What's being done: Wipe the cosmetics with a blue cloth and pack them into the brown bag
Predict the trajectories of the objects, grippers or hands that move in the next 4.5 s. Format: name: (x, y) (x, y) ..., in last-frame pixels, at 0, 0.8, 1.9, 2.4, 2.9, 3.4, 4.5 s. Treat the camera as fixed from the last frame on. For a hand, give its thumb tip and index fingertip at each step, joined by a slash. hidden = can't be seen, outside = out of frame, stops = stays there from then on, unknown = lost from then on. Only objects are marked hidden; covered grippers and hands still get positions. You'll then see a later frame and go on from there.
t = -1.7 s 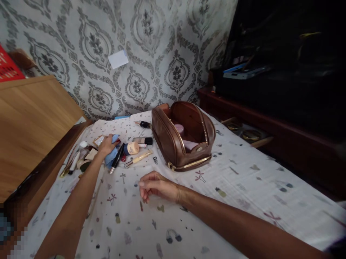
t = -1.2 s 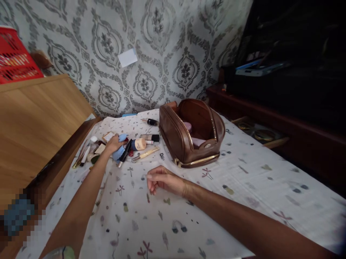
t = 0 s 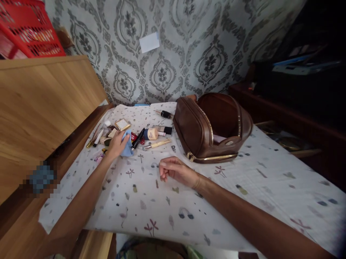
blue cloth: (127, 145) (129, 154) (150, 170) (144, 163) (148, 164) (139, 159) (143, 157)
red jar with gold lid: (133, 138) (145, 173) (152, 160) (154, 165) (155, 164) (151, 158) (150, 163)
left hand: (127, 134)/(128, 134) (138, 170)/(141, 159) (147, 166)/(151, 164) (143, 160)/(145, 159) (151, 171)/(149, 153) (140, 159)/(143, 150) (151, 160)/(151, 150)
right hand: (159, 163)/(162, 175) (144, 181)/(140, 162) (148, 173)/(151, 166) (146, 172)/(148, 159) (148, 171)/(148, 155) (147, 167)/(149, 153) (148, 171)/(150, 149)

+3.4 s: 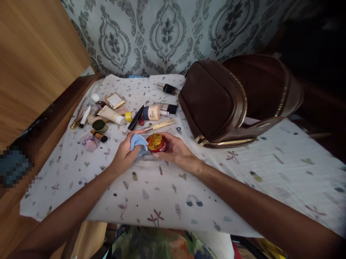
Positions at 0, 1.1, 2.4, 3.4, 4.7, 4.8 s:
red jar with gold lid: (156, 143) (154, 148) (154, 143) (160, 135) (156, 141) (155, 141)
left hand: (141, 143)/(143, 133) (155, 145)/(154, 133) (153, 146)/(152, 133) (149, 144)/(152, 138) (152, 146)/(149, 138) (151, 146)/(148, 138)
right hand: (152, 155)/(152, 137) (151, 158)/(153, 131) (151, 152)/(155, 136) (159, 137)/(161, 132) (152, 149)/(153, 137) (151, 149)/(152, 137)

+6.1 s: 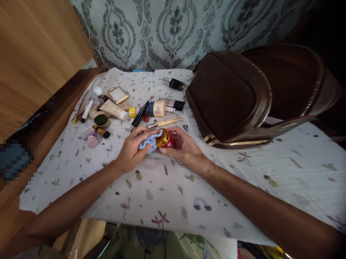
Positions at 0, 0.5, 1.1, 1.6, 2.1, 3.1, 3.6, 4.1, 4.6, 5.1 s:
blue cloth: (150, 142) (149, 141) (152, 146) (150, 147) (148, 144) (186, 153) (287, 132) (267, 132) (263, 133) (263, 134)
red jar with gold lid: (165, 140) (165, 138) (163, 141) (161, 141) (159, 141) (264, 140) hidden (283, 62) (275, 71) (268, 79)
left hand: (153, 141)/(161, 132) (153, 137)/(159, 132) (166, 158)/(162, 128) (163, 154)/(163, 125) (165, 157)/(158, 127) (217, 155)/(193, 159) (268, 115)/(314, 107) (249, 117)/(287, 108) (251, 119)/(282, 109) (251, 120)/(283, 109)
right hand: (159, 150)/(163, 134) (159, 151)/(164, 130) (160, 148)/(157, 130) (162, 141)/(158, 135) (161, 149)/(161, 134) (264, 175)/(270, 119) unknown

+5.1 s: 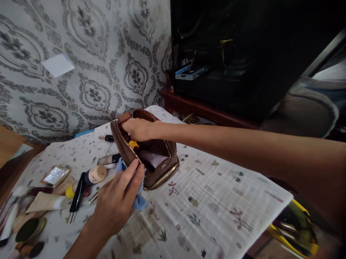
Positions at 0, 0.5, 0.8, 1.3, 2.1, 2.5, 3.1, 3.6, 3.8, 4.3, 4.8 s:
blue cloth: (137, 194) (136, 196) (130, 206) (113, 209) (117, 203) (113, 206) (114, 206) (116, 203) (116, 201) (114, 202) (111, 205)
black bottle with silver pump: (108, 138) (108, 138) (108, 138) (108, 138) (108, 138) (108, 138) (104, 141) (104, 148) (100, 148) (100, 158) (84, 166)
left hand: (129, 184)/(143, 167) (128, 189)/(143, 167) (125, 195)/(136, 176) (123, 214)/(119, 191) (116, 212)/(115, 201) (111, 211)/(112, 206) (113, 212)/(112, 205) (115, 211)/(114, 203) (115, 210)/(114, 203) (113, 209)/(113, 204) (108, 211)/(112, 202)
right hand: (133, 137)/(127, 136) (148, 116)/(140, 121) (153, 124)/(144, 127) (128, 189)/(119, 180) (97, 204)/(100, 198) (97, 190)/(98, 185) (101, 149)/(103, 143) (100, 154)/(104, 147) (97, 154)/(100, 149) (93, 166)/(99, 161) (74, 175)/(81, 173)

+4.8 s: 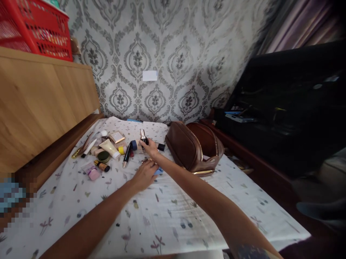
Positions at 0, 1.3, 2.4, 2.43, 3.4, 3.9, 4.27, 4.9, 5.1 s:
blue cloth: (158, 171) (143, 162) (141, 160) (142, 160) (142, 160) (141, 160) (141, 160) (140, 159) (143, 160)
black bottle with silver pump: (144, 139) (155, 167) (155, 163) (155, 163) (155, 163) (153, 161) (152, 163) (150, 162) (150, 159)
left hand: (155, 173)/(159, 169) (150, 155)/(144, 162) (147, 152)/(142, 158) (147, 151)/(142, 159) (149, 152)/(144, 156) (148, 152)/(144, 152) (147, 152)/(144, 152) (147, 150)/(143, 152) (149, 151)/(149, 153)
right hand: (140, 140)/(142, 142) (149, 172)/(150, 166) (154, 168)/(154, 161) (155, 168)/(154, 161) (154, 166)/(155, 159) (153, 163)/(154, 159) (156, 158)/(154, 166) (154, 161)/(153, 167) (155, 161)/(153, 167)

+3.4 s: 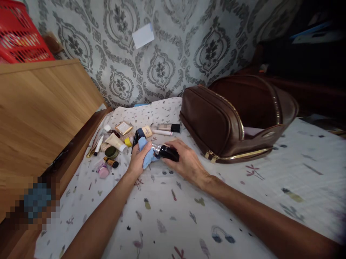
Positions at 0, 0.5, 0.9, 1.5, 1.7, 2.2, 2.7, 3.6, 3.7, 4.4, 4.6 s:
blue cloth: (146, 153) (145, 152) (144, 152) (143, 152) (146, 152) (152, 156) (158, 160) (155, 164) (156, 164) (162, 164) (161, 165)
black bottle with silver pump: (166, 152) (162, 151) (160, 153) (157, 153) (156, 149) (158, 142) (168, 146) (169, 159) (170, 160) (175, 156) (174, 158)
left hand: (152, 142)/(149, 147) (150, 142)/(148, 141) (149, 141)/(149, 141) (147, 140)/(147, 142) (150, 140)/(154, 141) (159, 146)/(161, 144) (171, 154)/(169, 153) (165, 152)/(174, 158) (169, 159)/(174, 159) (180, 163)/(178, 159) (180, 163)/(176, 159)
right hand: (164, 157)/(164, 147) (159, 155)/(163, 147) (161, 147)/(162, 157) (159, 153)/(161, 160) (158, 152)/(161, 159) (158, 156)/(156, 146) (171, 138)/(168, 138) (170, 140)/(172, 150) (170, 140)/(172, 150) (174, 134)/(179, 140) (174, 135)/(177, 141)

